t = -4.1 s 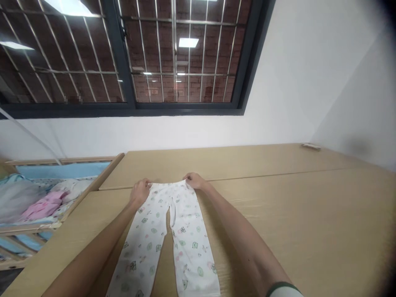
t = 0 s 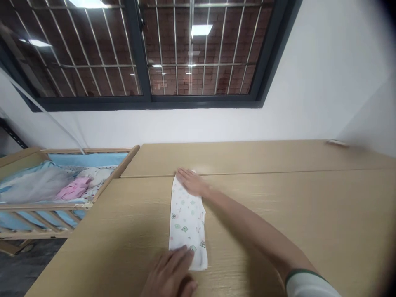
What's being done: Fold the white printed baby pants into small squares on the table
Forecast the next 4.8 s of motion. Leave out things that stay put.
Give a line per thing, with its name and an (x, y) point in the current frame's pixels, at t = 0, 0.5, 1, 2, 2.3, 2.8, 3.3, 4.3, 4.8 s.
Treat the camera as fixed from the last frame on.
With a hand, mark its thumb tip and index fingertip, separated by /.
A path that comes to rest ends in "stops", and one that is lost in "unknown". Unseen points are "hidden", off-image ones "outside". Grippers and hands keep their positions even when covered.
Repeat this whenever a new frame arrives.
white printed baby pants: (187, 219) (190, 229) (195, 235) (193, 205) (191, 201) (190, 208) (189, 203) (188, 189) (187, 186)
left hand: (192, 279)/(193, 256) (178, 292)/(185, 287) unknown
right hand: (181, 185)/(176, 176) outside/(195, 285) (219, 277)/(201, 275) (191, 185)/(187, 178) (176, 228)/(163, 217) (179, 194)/(173, 182) (194, 207)/(193, 202) (198, 183)/(200, 180) (189, 197)/(186, 181)

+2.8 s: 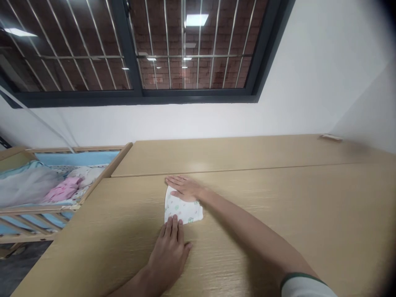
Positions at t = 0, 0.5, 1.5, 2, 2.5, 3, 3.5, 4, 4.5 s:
white printed baby pants: (183, 206) (181, 202) (181, 186) (180, 184) (182, 187) (183, 183) (181, 194) (181, 189) (181, 194)
left hand: (188, 243)/(182, 222) (170, 224)/(174, 224) (169, 184)/(167, 185) (189, 192)/(181, 177) (178, 198)/(174, 182) (172, 188)/(176, 181) (176, 200)/(171, 191) (192, 225)/(192, 214) (191, 222)/(188, 203)
right hand: (171, 192)/(166, 180) (186, 206)/(185, 200) (191, 181)/(193, 177) (182, 195)/(179, 178) (188, 194)/(188, 177) (192, 186)/(186, 176) (182, 179)/(183, 171) (172, 208)/(162, 196) (181, 187)/(175, 177)

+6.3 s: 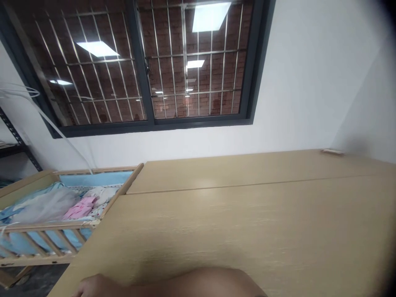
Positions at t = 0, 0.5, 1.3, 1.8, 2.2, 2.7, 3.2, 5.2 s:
white printed baby pants: hidden (101, 286) (183, 242) (186, 230) (186, 229) (186, 229) (179, 225) (170, 231)

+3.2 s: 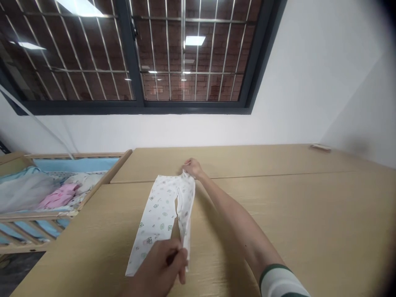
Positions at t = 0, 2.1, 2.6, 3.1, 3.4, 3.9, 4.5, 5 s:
white printed baby pants: (166, 219) (157, 222) (165, 233) (173, 231) (173, 216) (177, 213) (173, 212) (174, 215)
right hand: (183, 168)/(185, 164) (156, 186)/(152, 176) outside/(166, 272) (191, 274)/(183, 270) (180, 193)/(181, 187) (179, 193)/(178, 187) (164, 218)/(156, 206) (173, 201)/(169, 191)

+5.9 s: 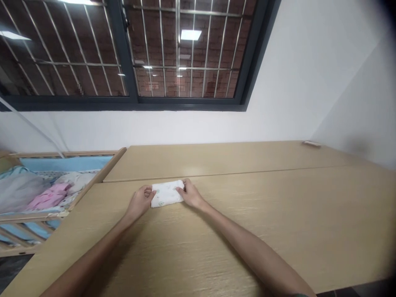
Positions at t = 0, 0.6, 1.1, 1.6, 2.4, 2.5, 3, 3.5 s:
left hand: (159, 188)/(155, 190) (173, 201)/(170, 184) (164, 202)/(162, 188) (158, 195)/(162, 190) (176, 213)/(174, 202) (179, 218)/(178, 210) (182, 220)/(178, 202) (160, 198)/(155, 203)
right hand: (178, 188)/(181, 186) (167, 201)/(164, 186) (173, 199)/(173, 183) (179, 190)/(174, 181) (163, 190)/(159, 184) (158, 202)/(150, 196) (168, 189)/(163, 181) (172, 187)/(172, 181)

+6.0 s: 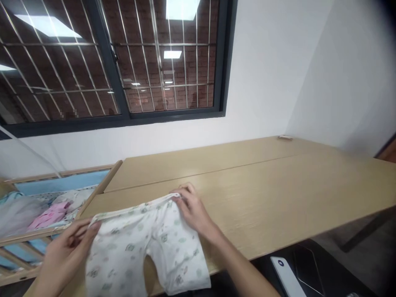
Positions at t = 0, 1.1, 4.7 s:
white printed baby pants: (148, 246) (173, 217) (164, 212)
right hand: (176, 196)/(170, 195) (186, 175)/(184, 174) (164, 219)/(158, 220)

